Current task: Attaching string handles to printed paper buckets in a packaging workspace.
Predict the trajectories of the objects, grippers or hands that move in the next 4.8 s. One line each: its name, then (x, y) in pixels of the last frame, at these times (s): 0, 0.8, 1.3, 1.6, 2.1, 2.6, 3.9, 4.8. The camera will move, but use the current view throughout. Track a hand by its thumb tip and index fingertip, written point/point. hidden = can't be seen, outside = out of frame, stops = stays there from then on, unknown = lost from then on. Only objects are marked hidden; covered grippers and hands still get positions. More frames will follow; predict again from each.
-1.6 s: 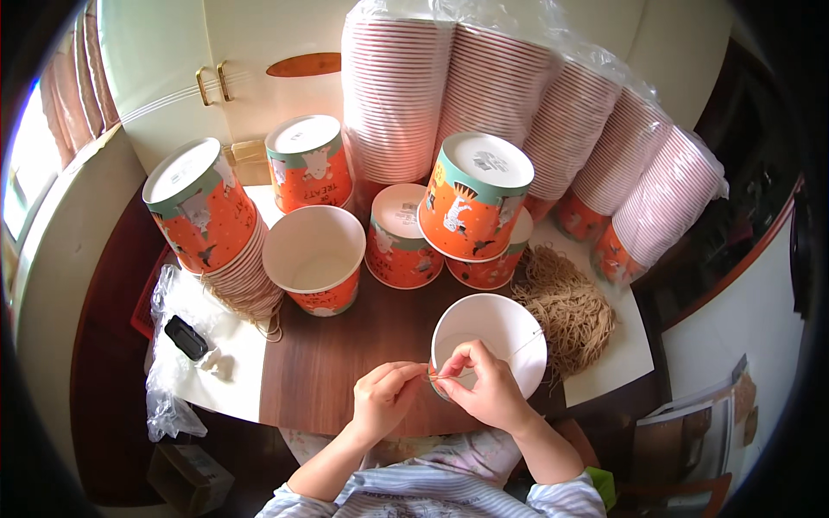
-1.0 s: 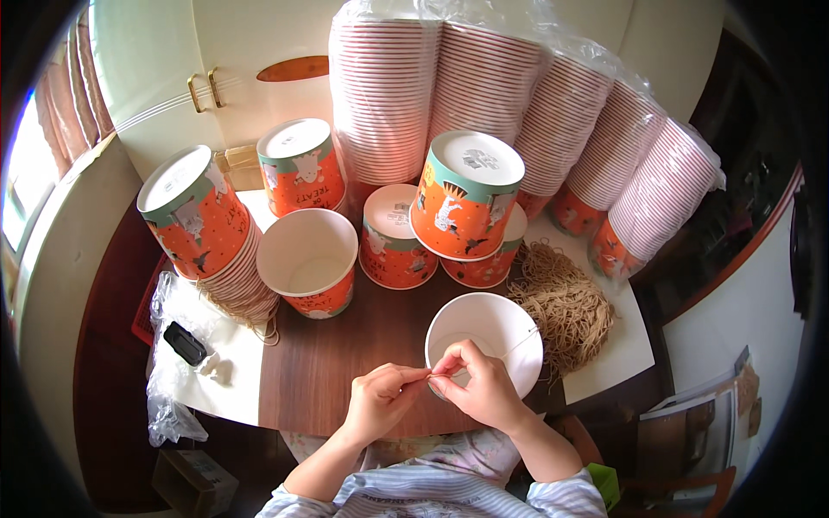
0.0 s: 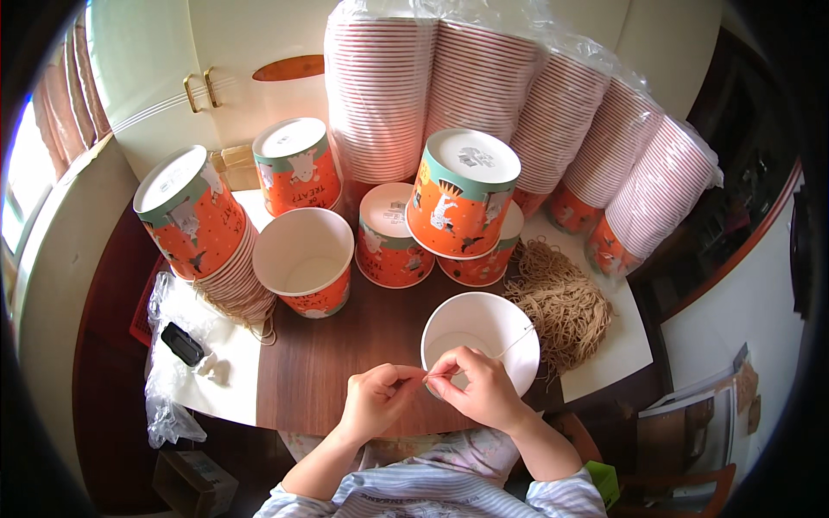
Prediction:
orange printed paper bucket: (481, 341) (478, 344) (477, 348) (477, 348) (475, 352) (470, 355) (459, 351) (462, 338)
tan string handle: (510, 347) (510, 351) (510, 353) (509, 352) (509, 357) (507, 359) (472, 391) (449, 406)
left hand: (416, 380)/(418, 372) (416, 386)/(409, 376) (417, 387)/(412, 375) (427, 389)/(432, 378) (415, 377)/(416, 377) (425, 392)/(425, 392) (418, 423)/(422, 412) (411, 379)/(418, 382)
right hand: (432, 380)/(441, 370) (436, 387)/(436, 385) (434, 389)/(437, 387) (440, 383)/(446, 378) (443, 387)/(449, 384) (443, 391)/(448, 388) (425, 429)/(428, 430) (456, 411)/(453, 411)

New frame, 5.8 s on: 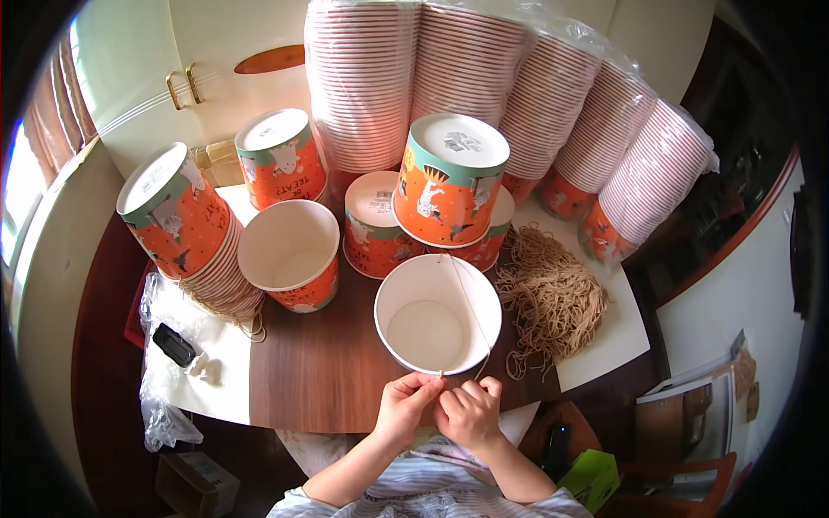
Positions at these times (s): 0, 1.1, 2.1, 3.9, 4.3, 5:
orange printed paper bucket: (438, 315) (449, 333) (157, 128) (178, 207) (171, 211) (169, 209)
tan string handle: (487, 350) (467, 369) (211, 167) (227, 261) hidden hidden
left hand: (436, 380)/(442, 382) (394, 328)/(383, 332) (118, 165)/(115, 165) (179, 230)/(134, 200) (178, 249)/(130, 230) (257, 205)/(269, 210)
right hand: (439, 397)/(450, 408) (435, 432)/(429, 422) (262, 169)/(244, 140) (247, 274)/(236, 254) (284, 353)/(269, 334) (356, 428)/(343, 409)

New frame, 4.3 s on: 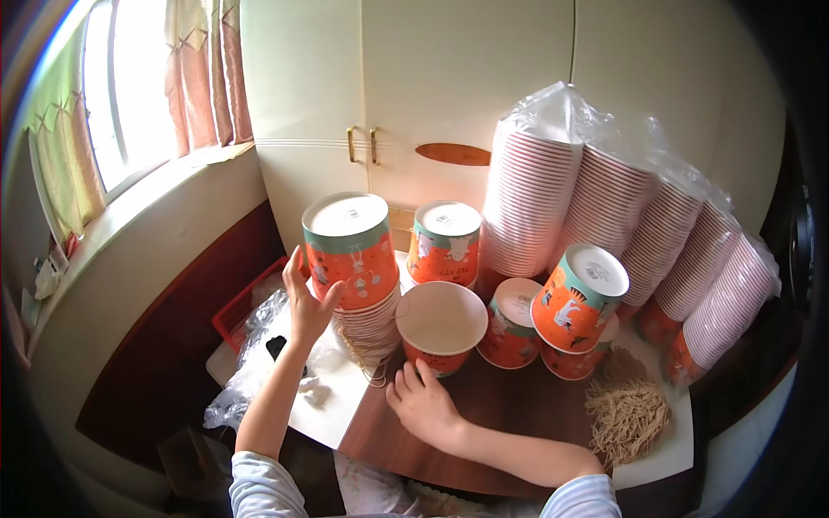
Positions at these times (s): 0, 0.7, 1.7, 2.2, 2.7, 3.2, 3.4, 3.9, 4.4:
orange printed paper bucket: (442, 328) (442, 328) (443, 330) (479, 402) (492, 404) (497, 400) (496, 419) (488, 421) (485, 415)
left hand: (343, 285)/(300, 249) (414, 273)/(422, 281) (425, 395)/(433, 374) outside outside outside (497, 451)/(493, 413) (453, 413)/(442, 369) (409, 388)/(435, 389)
right hand: (404, 402)/(397, 382) (436, 480)/(432, 462) (455, 367)/(453, 352) (538, 412)/(534, 401) (551, 416)/(542, 395) (543, 411)/(545, 374) (556, 398)/(552, 371) (546, 388)/(544, 367) (477, 484)/(464, 461)

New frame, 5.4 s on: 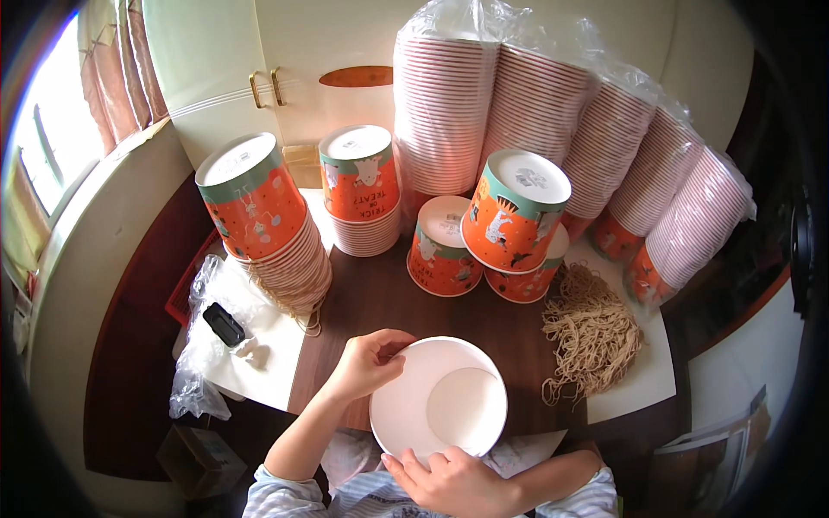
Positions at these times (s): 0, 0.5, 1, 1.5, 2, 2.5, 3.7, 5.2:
orange printed paper bucket: (438, 400) (424, 429) (450, 462) (444, 467) (453, 468) (458, 424) (481, 404) (482, 409)
tan string handle: hidden hidden hidden hidden hidden hidden (673, 272) (521, 369)
left hand: (403, 357)/(411, 346) (397, 376)/(406, 367) (416, 426)/(414, 421) (418, 428)/(408, 421) (426, 428)/(421, 423) (407, 387)/(399, 378) (431, 389)/(423, 368) (405, 401)/(411, 392)
right hand: (411, 483)/(399, 454) (440, 475)/(412, 468) (435, 421)/(428, 411) (429, 427)/(423, 419) (444, 430)/(437, 425) (547, 315)/(547, 312) (720, 170)/(715, 166) (436, 396)/(436, 389)

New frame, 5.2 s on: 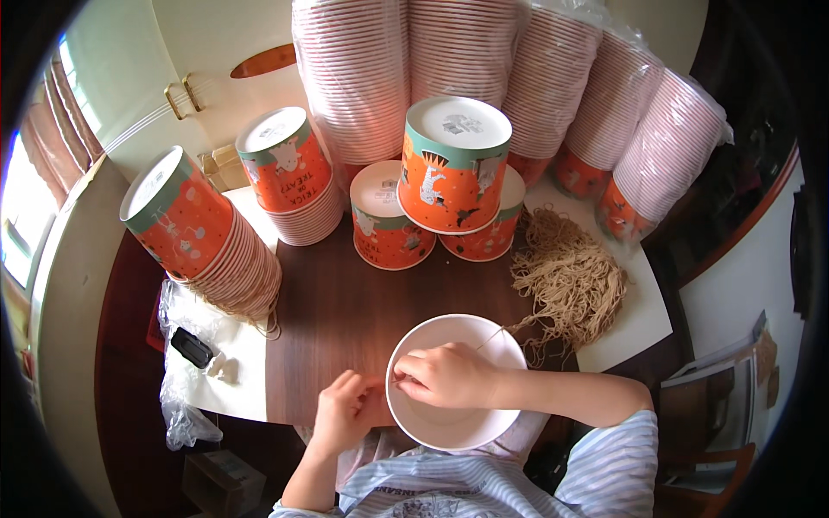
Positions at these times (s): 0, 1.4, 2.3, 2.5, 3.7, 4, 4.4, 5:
tan string handle: (490, 339) (483, 333) (459, 341) (388, 358) (390, 359) (390, 359) (390, 366) (394, 387)
left hand: (373, 392)/(377, 382) (393, 381)/(397, 365) (376, 378)/(375, 371) (379, 378)/(376, 367) (386, 382)/(387, 370) (386, 377)/(387, 369) (380, 382)/(386, 380) (384, 386)/(393, 383)
right hand: (401, 384)/(401, 376) (416, 372)/(403, 364) (388, 403)/(396, 393) (388, 384)/(390, 372) (396, 376)/(396, 370) (395, 377)/(398, 372) (397, 379)/(398, 373) (399, 394)/(395, 386)

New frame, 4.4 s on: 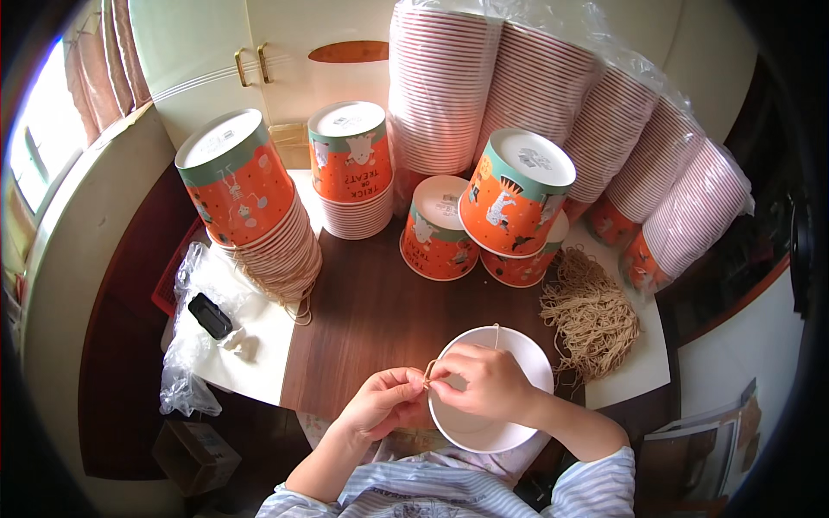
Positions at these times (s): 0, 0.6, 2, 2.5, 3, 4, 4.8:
orange printed paper bucket: (491, 390) (491, 394) (489, 393) (485, 392) (486, 392) (459, 334) (455, 326)
tan string handle: (430, 368) (433, 388) (428, 388) (438, 416) (418, 417) (445, 407) (435, 426)
left hand: (415, 383)/(422, 382) (421, 387)/(430, 384) (407, 376)/(403, 378) (401, 396)/(401, 391) (406, 429)/(414, 429) (441, 421)/(445, 419) (450, 390)/(447, 389)
right hand: (437, 381)/(440, 375) (438, 395)/(437, 387) (439, 387)/(441, 383) (461, 433)/(447, 419) (400, 464)/(386, 460) (430, 466)/(427, 462) (425, 470)/(428, 469)

